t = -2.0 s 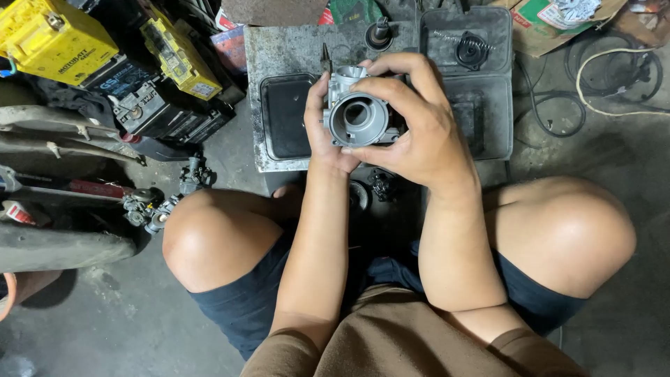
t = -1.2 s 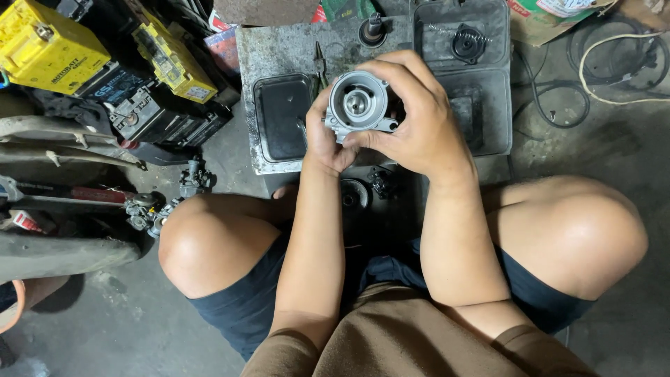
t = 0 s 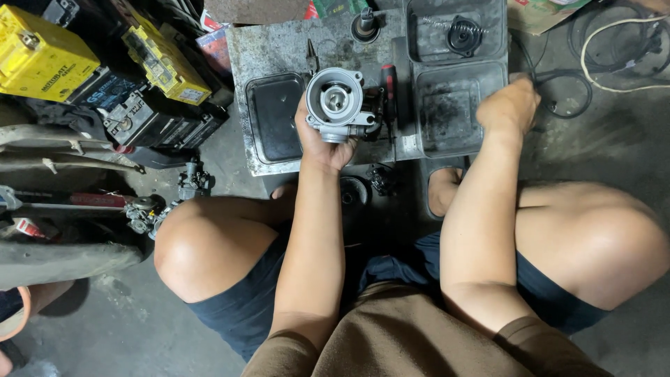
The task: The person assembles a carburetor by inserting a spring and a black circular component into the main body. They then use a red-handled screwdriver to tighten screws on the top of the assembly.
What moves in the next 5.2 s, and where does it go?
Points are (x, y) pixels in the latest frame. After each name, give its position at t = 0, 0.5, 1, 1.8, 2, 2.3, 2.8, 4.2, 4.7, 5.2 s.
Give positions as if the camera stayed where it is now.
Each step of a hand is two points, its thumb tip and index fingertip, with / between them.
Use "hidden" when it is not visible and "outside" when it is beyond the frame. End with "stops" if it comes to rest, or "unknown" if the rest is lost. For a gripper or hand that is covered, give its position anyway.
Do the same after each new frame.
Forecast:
silver carburetor body: (338, 105) (340, 104) (341, 104) (364, 95) (362, 92) (361, 89) (347, 94) (343, 97) (356, 97) (356, 94)
gray plastic tub: (459, 108) (466, 105) (442, 101) stops
left hand: (324, 84)/(347, 81) (326, 84)/(350, 81) (326, 85)/(351, 82) (334, 88)/(355, 85) (330, 85)/(356, 84) (323, 81)/(348, 77) (354, 133)/(335, 56) (371, 113)/(340, 71) (383, 110)/(354, 69) (383, 106)/(354, 66)
right hand: (494, 98)/(513, 82) (506, 99)/(521, 76) (482, 73)/(486, 51) (353, 126)/(355, 58) (347, 118)/(354, 55) (343, 115)/(353, 51) (337, 122)/(340, 55) (429, 48)/(439, 34) (473, 35)/(474, 16) (479, 42)/(471, 37)

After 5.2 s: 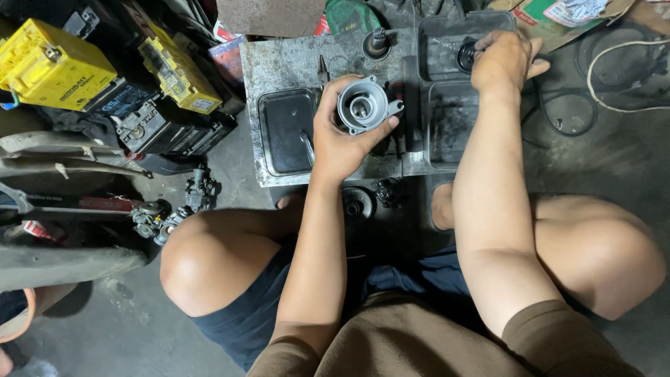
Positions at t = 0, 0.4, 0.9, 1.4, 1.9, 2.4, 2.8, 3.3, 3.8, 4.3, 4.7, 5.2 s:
silver carburetor body: (365, 110) (366, 110) (370, 108) (367, 108) (365, 109) (365, 109) (362, 111) (356, 116) (330, 112) (273, 107) (275, 105) (340, 107)
long metal coil spring: (456, 45) (453, 44) (436, 54) (436, 54) (436, 54) (443, 43) (440, 47) (441, 42) (456, 52) stops
black round carburetor cap: (469, 57) (469, 57) hidden hidden hidden hidden (458, 49) (456, 62) (456, 55) (464, 58) stops
left hand: (391, 122)/(364, 83) (390, 122)/(365, 85) (394, 124)/(369, 85) (391, 122)/(366, 86) (390, 121)/(363, 88) (389, 124)/(364, 87) (387, 125)/(360, 88) (372, 124)/(359, 88) (335, 113)/(319, 78) (274, 99)/(246, 79) (281, 99)/(252, 77) (372, 125)/(341, 81)
right hand: (487, 59)/(478, 54) (473, 62)/(474, 53) (440, 76)/(462, 54) (432, 72)/(481, 29) (434, 72)/(474, 28) (450, 55)/(456, 36) (450, 61)/(455, 42) (461, 48)/(462, 42) (455, 55)/(462, 42) (496, 40)/(495, 32) (496, 48)/(499, 41) (421, 55)/(421, 41)

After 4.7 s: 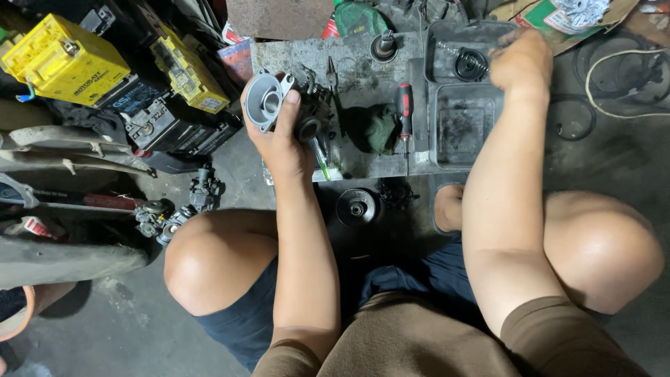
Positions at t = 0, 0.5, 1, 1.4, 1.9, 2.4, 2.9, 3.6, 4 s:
silver carburetor body: (287, 105) (350, 108) (395, 133) (398, 137) (305, 101) (310, 103) (328, 109) (291, 104) (273, 103)
left hand: (293, 99)/(265, 78) (381, 125)/(352, 82) (419, 165)/(411, 110) (416, 172)/(414, 120) (340, 103)/(293, 74) (347, 106)/(298, 74) (306, 108)/(311, 68) (252, 106)/(261, 78) (229, 112)/(239, 84)
right hand: (499, 56)/(502, 49) (426, 61)/(427, 47) (403, 63)/(400, 42) (395, 87)/(395, 68) (348, 135)/(350, 124) (397, 111)/(390, 94) (438, 94)/(437, 82) (482, 99)/(486, 95) (478, 96)/(483, 93)

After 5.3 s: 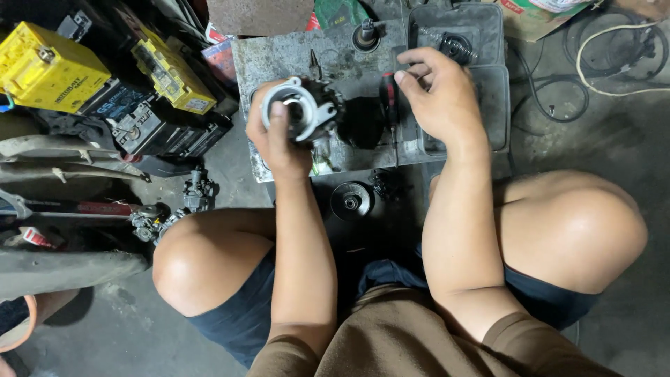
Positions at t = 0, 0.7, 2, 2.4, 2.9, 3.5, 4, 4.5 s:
silver carburetor body: (301, 109) (266, 117) (303, 118) (315, 120) (325, 120) (327, 124) (339, 129) (342, 129)
black diaphragm slide with needle: (366, 35) (366, 35) (360, 37) (367, 18) (377, 66) (375, 94) (387, 105) (426, 103)
left hand: (282, 110)/(293, 86) (247, 116)/(252, 95) (290, 107)/(296, 95) (304, 107)/(312, 95) (315, 107)/(323, 97) (319, 111)/(326, 100) (335, 117)/(338, 104) (338, 117)/(341, 105)
right hand: (402, 80)/(402, 61) (378, 62)/(382, 48) (372, 31)/(369, 25) outside (399, 26)/(397, 23) (404, 73)/(385, 47) (412, 104)/(409, 80) (390, 113)/(401, 35)

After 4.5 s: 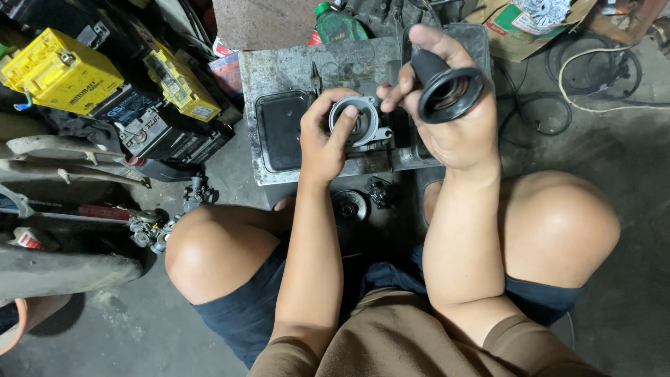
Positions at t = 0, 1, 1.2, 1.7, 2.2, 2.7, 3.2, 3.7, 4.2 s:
silver carburetor body: (357, 124) (360, 156) (359, 147) (370, 143) stops
black diaphragm slide with needle: (445, 88) (398, 69) (383, 75) (379, 89) (378, 85) (372, 93) (372, 93) (371, 100) (366, 105)
left hand: (354, 112)/(357, 102) (312, 94)/(371, 110) (311, 92)/(366, 108) (331, 91)/(370, 101) (338, 93)/(369, 99) (334, 92)/(354, 100) stops
right hand: (408, 102)/(418, 34) (391, 97)/(407, 49) (375, 104)/(393, 63) (366, 102)/(380, 84) (363, 99)/(378, 81) (361, 117)/(375, 93) (360, 116)/(375, 96) (362, 124)/(373, 100) (365, 114)/(369, 99)

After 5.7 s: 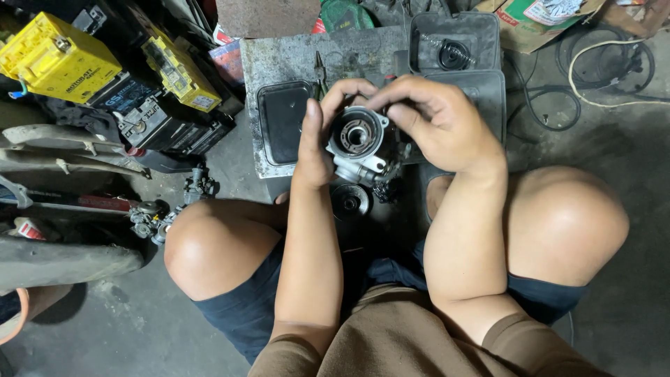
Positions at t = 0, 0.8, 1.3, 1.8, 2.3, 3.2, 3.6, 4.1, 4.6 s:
silver carburetor body: (361, 146) (359, 142) (358, 112) (358, 113) (346, 111) (340, 109) (340, 109) (347, 110) (349, 108)
black diaphragm slide with needle: (357, 133) (353, 116) (345, 75) (351, 75) hidden hidden hidden hidden hidden
left hand: (311, 101)/(372, 90) (278, 99)/(374, 91) (299, 76)/(342, 51) (309, 80)/(343, 64) (295, 82)/(328, 79) (288, 82)/(319, 72) (290, 81)/(321, 65) (295, 80)/(329, 67) (297, 81)/(328, 67)
right hand: (392, 115)/(373, 107) (373, 129)/(384, 117) (404, 84)/(410, 82) (381, 136)/(382, 104) (370, 136)/(364, 100) (372, 125)/(357, 91) (369, 127)/(358, 94) stops

